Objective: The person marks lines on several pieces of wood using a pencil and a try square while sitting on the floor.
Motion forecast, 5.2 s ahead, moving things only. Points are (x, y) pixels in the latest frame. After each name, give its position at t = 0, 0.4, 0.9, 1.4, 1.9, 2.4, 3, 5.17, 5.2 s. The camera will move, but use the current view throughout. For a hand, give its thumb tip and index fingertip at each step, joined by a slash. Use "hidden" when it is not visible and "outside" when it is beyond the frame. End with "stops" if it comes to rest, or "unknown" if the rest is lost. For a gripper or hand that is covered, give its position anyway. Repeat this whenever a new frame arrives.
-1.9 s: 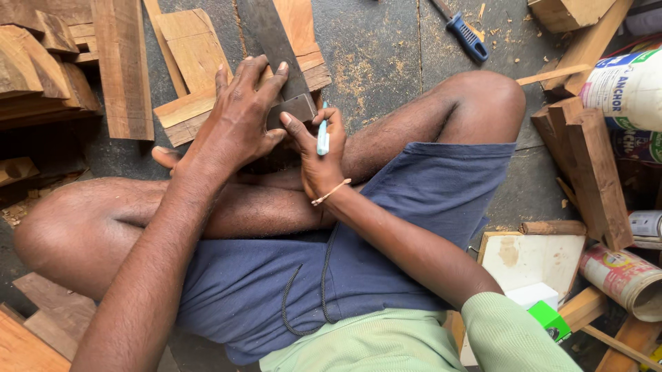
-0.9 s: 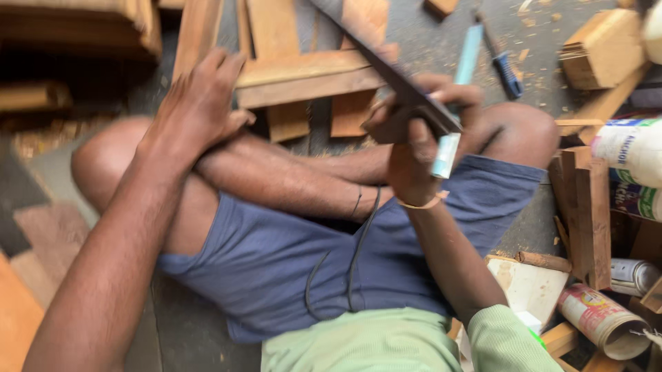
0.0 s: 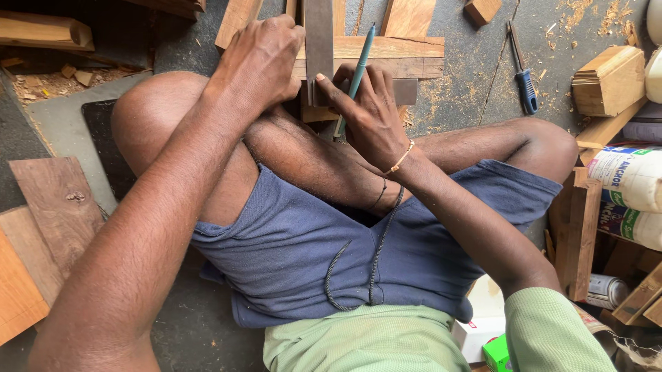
try square with metal blade: (320, 57) (316, 60) (316, 56) (316, 52) (314, 13) (321, 47) (313, 44) stops
light blue pen: (357, 77) (352, 78) (349, 74) (345, 70) (340, 73) (405, 44) (419, 41) outside outside
left hand: (283, 64)/(288, 46) (282, 62)/(289, 42) (284, 66)/(294, 37) (305, 98)/(295, 26) (304, 88)/(312, 43) (307, 94)/(312, 37) (348, 84)/(366, 22) (353, 90)/(368, 32) (354, 91)/(368, 37)
right hand: (346, 102)/(317, 75) (345, 103)/(315, 76) (348, 95)/(315, 71) (340, 98)/(315, 69) (336, 100)/(317, 75) (387, 101)/(370, 49) (400, 81)/(390, 39) unknown

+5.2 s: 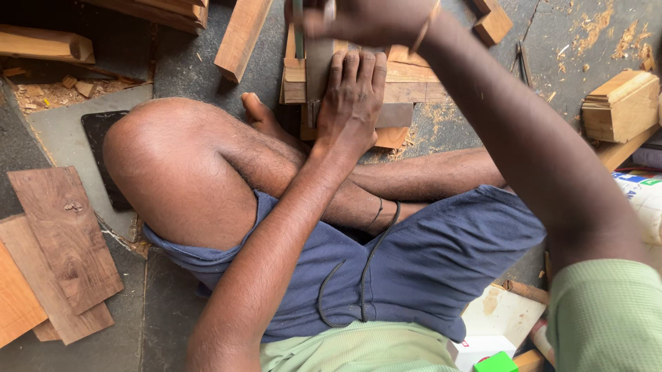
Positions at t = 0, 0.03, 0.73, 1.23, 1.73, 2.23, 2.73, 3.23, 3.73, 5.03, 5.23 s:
try square with metal blade: (318, 72) (318, 76) (313, 76) (312, 74) (312, 69) (348, 100) (540, 57) (510, 56) (505, 59) stops
light blue pen: (299, 32) (297, 31) (358, 82) (395, 114) (397, 103) (411, 157) (592, 92) (548, 42) (434, 62) (596, 63) (565, 87)
light orange wooden plank: (364, 70) (364, 70) (364, 70) (364, 70) (364, 70) (364, 70) (372, 62) (377, 50) outside (404, 61) (391, 79)
brown wooden plank: (364, 92) (364, 92) (364, 92) (364, 92) (364, 92) (364, 92) (364, 92) (364, 92) (374, 102) (565, 80) (565, 80)
left hand: (358, 116)/(375, 61) (359, 116)/(375, 65) (355, 115)/(371, 57) (364, 109)/(372, 52) (357, 111)/(380, 26) (316, 36)/outside (376, 52)/(368, 43) (378, 22)/(354, 48) outside/(375, 11) (416, 68)/(385, 61) (400, 85)/(377, 62)

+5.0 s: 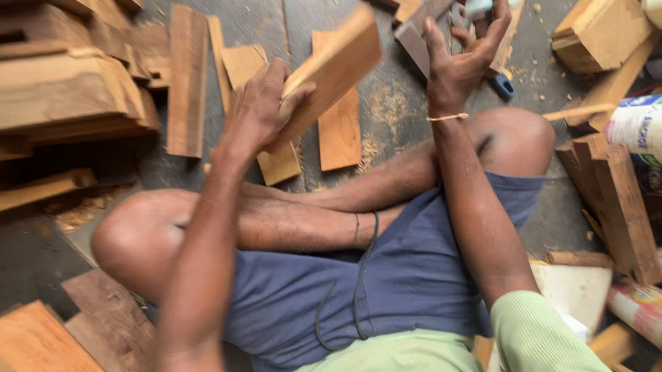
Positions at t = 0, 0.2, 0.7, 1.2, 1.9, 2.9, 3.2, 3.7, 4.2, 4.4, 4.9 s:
light blue pen: (478, 8) (425, 55) (363, 79) (328, 128) (322, 141) (318, 123) (323, 117) (323, 110) (323, 110) (323, 111) (332, 102)
light orange wooden plank: (316, 83) (315, 101) (303, 110) (292, 118) (294, 115) (302, 110) (317, 125) stops
left hand: (310, 90)/(287, 94) (308, 108)/(284, 97) (260, 133)/(277, 88) (245, 115)/(256, 53) (245, 113)/(265, 57) (252, 124)/(268, 72) (257, 137)/(265, 97) (263, 144)/(268, 99) (263, 145)/(267, 99) (265, 146)/(268, 99) (262, 134)/(266, 95)
right hand: (438, 26)/(480, 7) (450, 51)/(432, 52) (345, 87)/(342, 66) (307, 128)/(303, 120) (304, 136)/(298, 130) (286, 122)/(282, 116) (288, 130)/(286, 123) (292, 132)/(292, 129) (292, 133)/(290, 129) (293, 133)/(290, 130) (299, 120)/(298, 118)

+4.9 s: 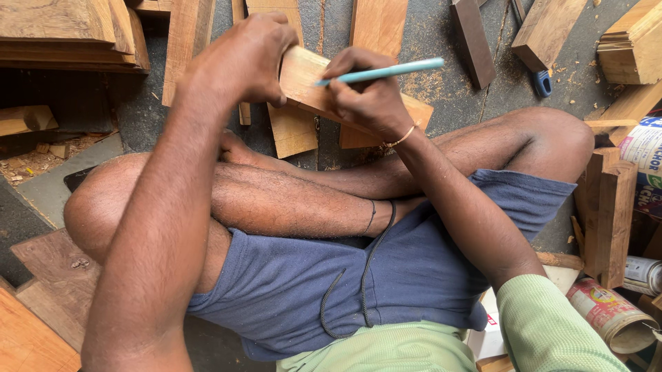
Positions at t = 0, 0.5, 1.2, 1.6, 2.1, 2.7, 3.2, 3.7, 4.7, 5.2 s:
light blue pen: (380, 72) (377, 84) (363, 93) (360, 93) (362, 91) (364, 89) (364, 86) (485, 67) (414, 124) (415, 122)
light orange wooden plank: (339, 93) (340, 98) (343, 99) (341, 99) (340, 99) (343, 98) (342, 98) (331, 94) (305, 70) (304, 72)
left hand: (277, 93)/(290, 43) (272, 75)/(294, 35) (277, 90)/(302, 37) (277, 86)/(301, 40) (276, 87)/(302, 38) (277, 88)/(304, 34) (277, 84)/(302, 38) (250, 77)/(272, 33) (324, 116)/(362, 67) (324, 121)/(361, 65)
right hand: (334, 86)/(332, 83) (335, 65)/(338, 62) (322, 70)/(331, 66) (321, 69)/(330, 65) (321, 68)/(330, 64) (323, 68)/(330, 63) (325, 64)/(331, 62) (426, 45)/(429, 37) (365, 130)/(369, 124) (366, 126)/(370, 121)

